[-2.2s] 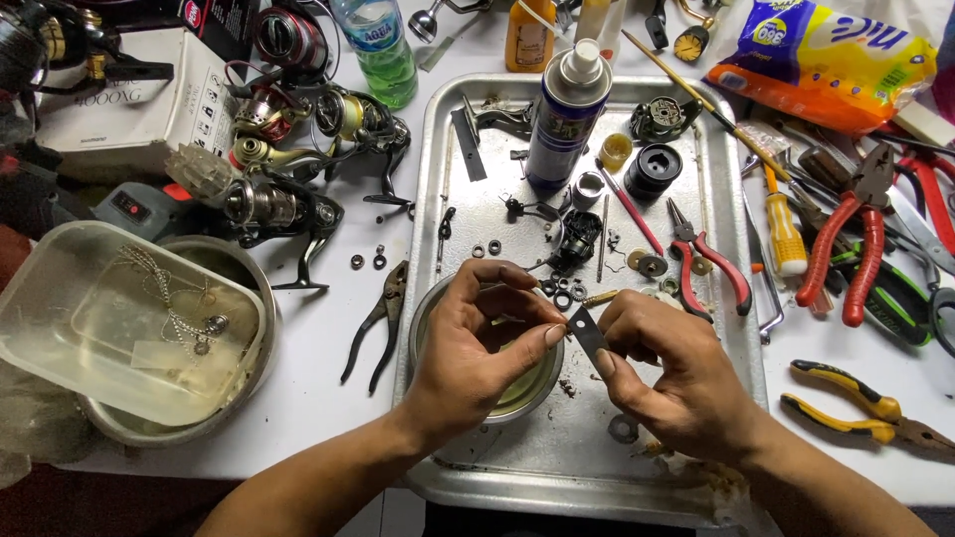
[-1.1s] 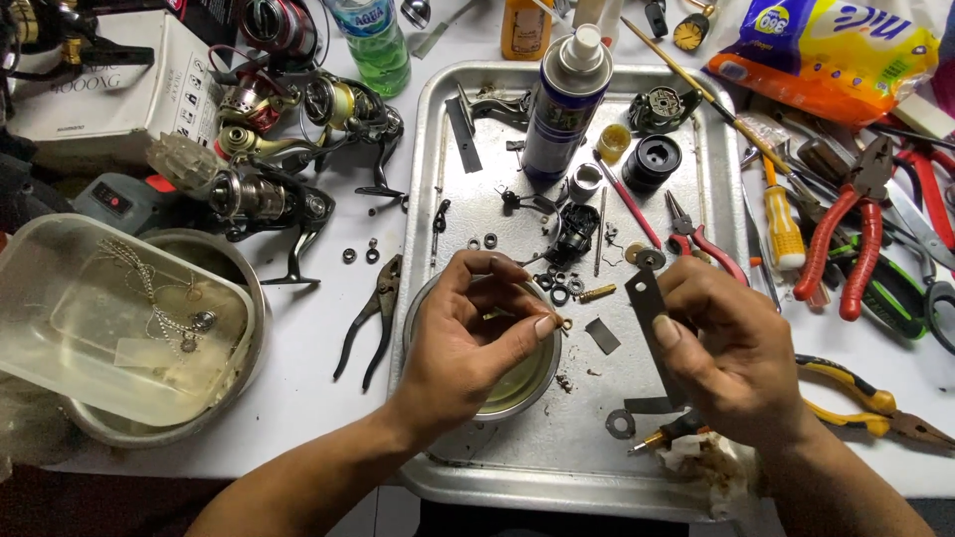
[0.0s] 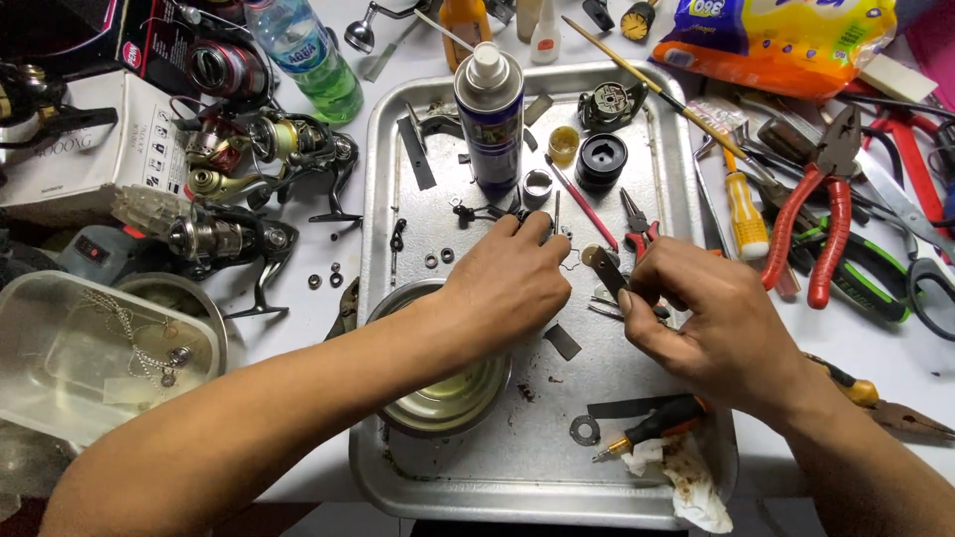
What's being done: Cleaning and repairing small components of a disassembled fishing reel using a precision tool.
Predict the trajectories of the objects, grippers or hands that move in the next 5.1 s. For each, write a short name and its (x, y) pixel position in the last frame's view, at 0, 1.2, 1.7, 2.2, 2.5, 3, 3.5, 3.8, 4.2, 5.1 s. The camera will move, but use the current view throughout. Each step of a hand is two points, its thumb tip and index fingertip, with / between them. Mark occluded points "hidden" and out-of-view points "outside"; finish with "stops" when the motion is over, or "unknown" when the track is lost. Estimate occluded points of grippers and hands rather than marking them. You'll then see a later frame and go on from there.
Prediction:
flat dark cutter blade with a hole: (609, 274) (608, 277) (580, 339) (569, 351) (580, 353) (590, 343) (588, 356) (581, 362) (583, 357) (539, 323)
tiny metal washer: hidden hidden hidden (495, 287) (490, 290) hidden hidden hidden (486, 289) (499, 315)
left hand: (554, 295)/(524, 299) (536, 293)/(525, 296) (505, 316)/(493, 276) (497, 306)/(486, 281) (493, 300)/(487, 291) (494, 313)/(503, 309) (496, 318)/(477, 316) (493, 313)/(475, 311) (484, 309)/(490, 294) (491, 329)/(498, 325)
right hand: (625, 297)/(643, 308) (621, 294)/(636, 312) (575, 325)/(574, 337) (564, 343)/(570, 348) (578, 342)/(586, 350) (597, 337)/(594, 345) (588, 345)/(589, 351) (584, 353)/(591, 356) (585, 348)/(591, 349) (549, 342)/(557, 347)

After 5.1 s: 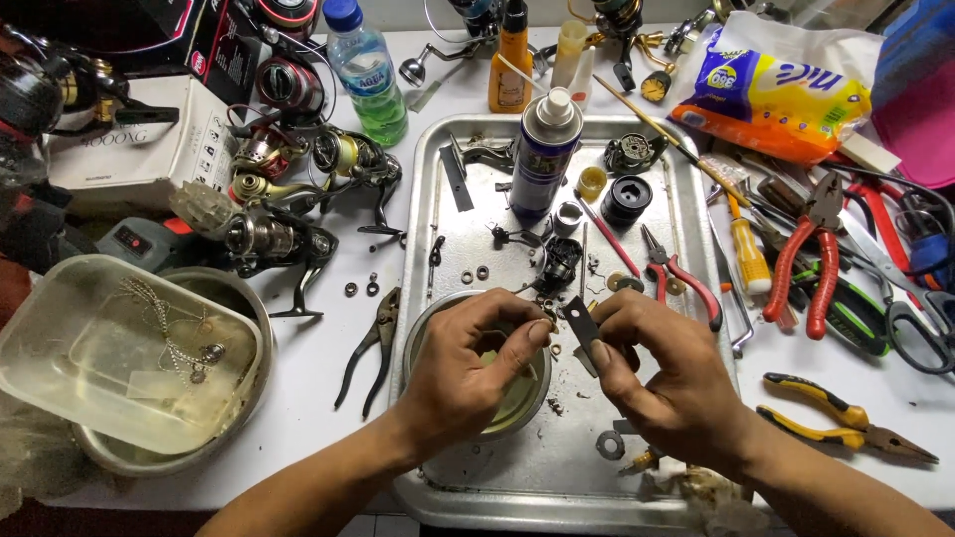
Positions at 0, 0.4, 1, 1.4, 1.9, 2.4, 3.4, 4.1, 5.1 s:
flat dark cutter blade with a hole: (585, 331) (572, 334) (572, 337) (573, 337) (600, 328) (603, 328) (571, 342) (563, 347) (563, 344)
left hand: (543, 333)/(546, 332) (538, 329)/(545, 335) (543, 330)/(546, 335) (546, 333)/(550, 338) (493, 376)/(498, 354) (489, 392)/(467, 383) (529, 360)/(531, 337) (531, 336)/(508, 312) (536, 337)/(514, 314)
right hand: (596, 347)/(600, 354) (578, 351)/(583, 356) (582, 350)/(581, 361) (583, 351)/(590, 363) (607, 341)/(617, 348) (610, 342)/(615, 350) (582, 354)/(583, 358) (571, 365)/(583, 372) (576, 357)/(586, 368)

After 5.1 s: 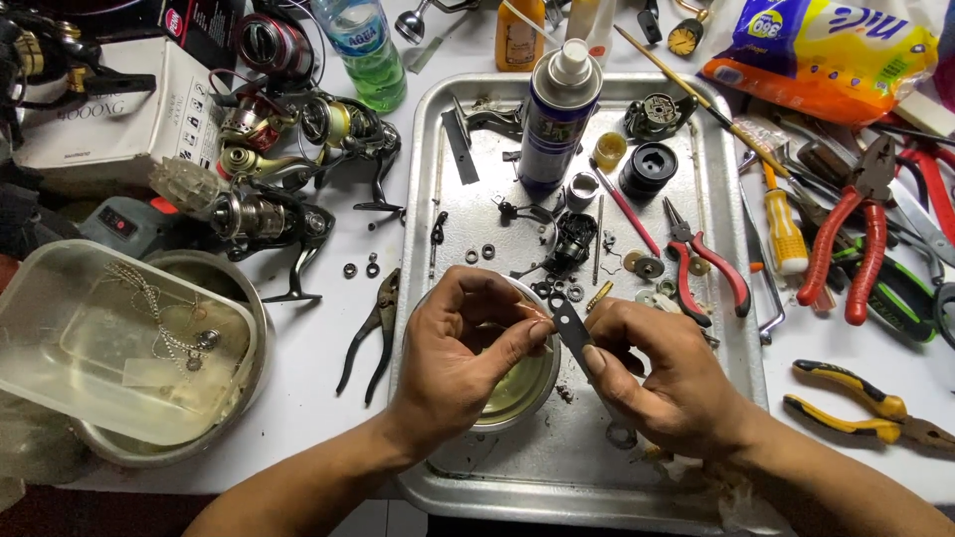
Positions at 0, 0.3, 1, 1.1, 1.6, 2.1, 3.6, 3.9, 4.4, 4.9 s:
flat dark cutter blade with a hole: (576, 337) (576, 340) (591, 357) (591, 357) (578, 337) (574, 339) (561, 349) stops
right hand: (590, 353)/(601, 363) (591, 354)/(603, 367) (590, 349)/(606, 367) (591, 349)/(607, 371) (589, 354)/(599, 362) (584, 355)/(595, 365) (569, 361)/(598, 375) stops

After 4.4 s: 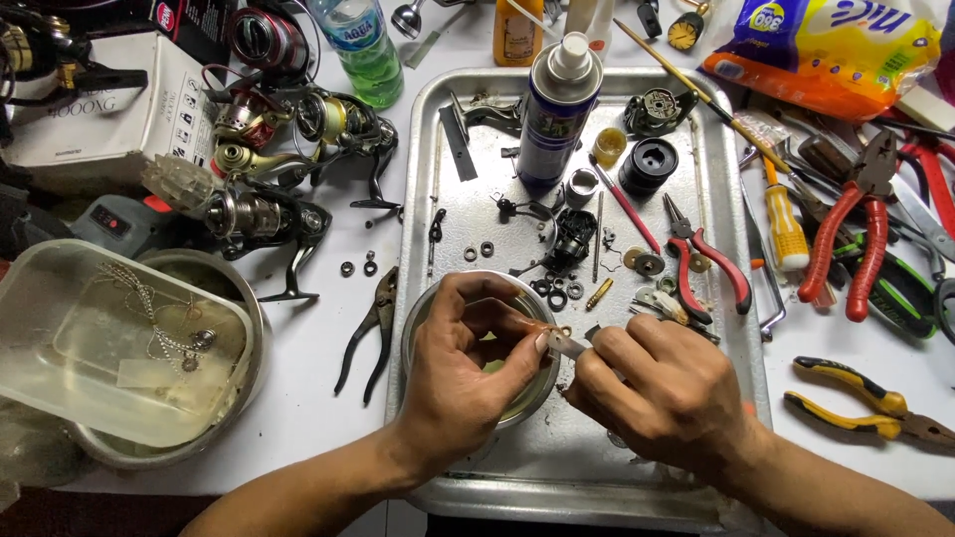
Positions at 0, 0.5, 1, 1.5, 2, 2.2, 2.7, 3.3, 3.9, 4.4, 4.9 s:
right hand: (567, 362)/(602, 375) (566, 361)/(604, 380) (569, 355)/(605, 379) (568, 355)/(599, 376) (572, 356)/(605, 380) (569, 360)/(605, 384) (576, 358)/(603, 377) (592, 355)/(604, 378) (598, 370)/(606, 381) (599, 367)/(608, 381) (604, 358)/(613, 375)

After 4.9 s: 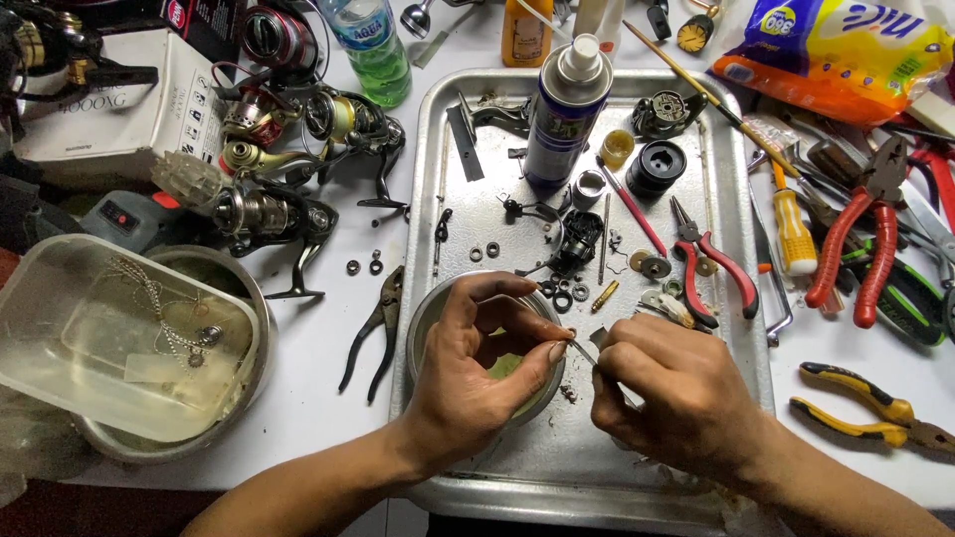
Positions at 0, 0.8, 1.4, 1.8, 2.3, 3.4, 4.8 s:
flat dark cutter blade with a hole: (585, 352) (579, 358) (577, 357) (579, 355) (579, 355) (584, 345) (604, 345)
left hand: (560, 354)/(532, 290) (560, 354)/(530, 293) (558, 351)/(525, 293) (559, 351)/(525, 293) (561, 352)/(524, 294) (551, 348)/(525, 285) (520, 365)/(502, 361)
right hand: (611, 361)/(619, 378) (583, 372)/(612, 387) (582, 372)/(610, 383) (585, 366)/(611, 382) (585, 365)/(614, 383) (589, 363)/(618, 374) (613, 348)/(634, 373)

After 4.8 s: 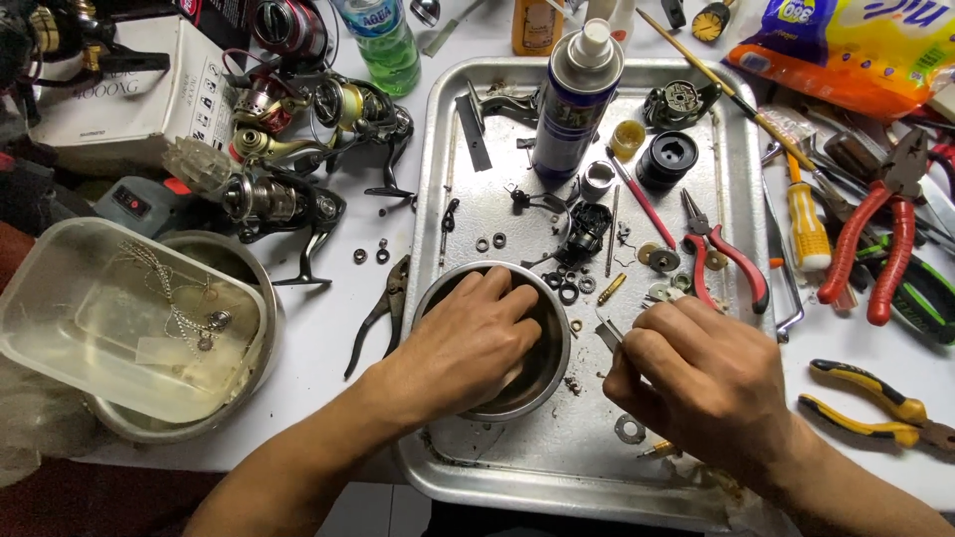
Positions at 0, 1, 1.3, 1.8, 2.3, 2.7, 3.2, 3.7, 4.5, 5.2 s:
flat dark cutter blade with a hole: (610, 336) (602, 345) (596, 354) (597, 352) (599, 350) (600, 349) (600, 352) (597, 359) (616, 305) (641, 318)
left hand: (525, 355)/(508, 351) (563, 352)/(554, 301) (563, 352)/(553, 294) (566, 349)/(548, 291) (566, 348)/(548, 284) (569, 355)/(554, 292) (565, 346)/(550, 289) (565, 353)/(550, 289) (538, 327)/(534, 277) (557, 366)/(545, 288)
right hand: (619, 339)/(640, 364) (614, 362)/(633, 375) (610, 367)/(630, 384) (609, 367)/(631, 382) (611, 365)/(623, 378) (612, 363)/(628, 380) (615, 368)/(638, 381) (609, 374)/(628, 388) (629, 330)/(645, 341) (646, 325)/(651, 326)

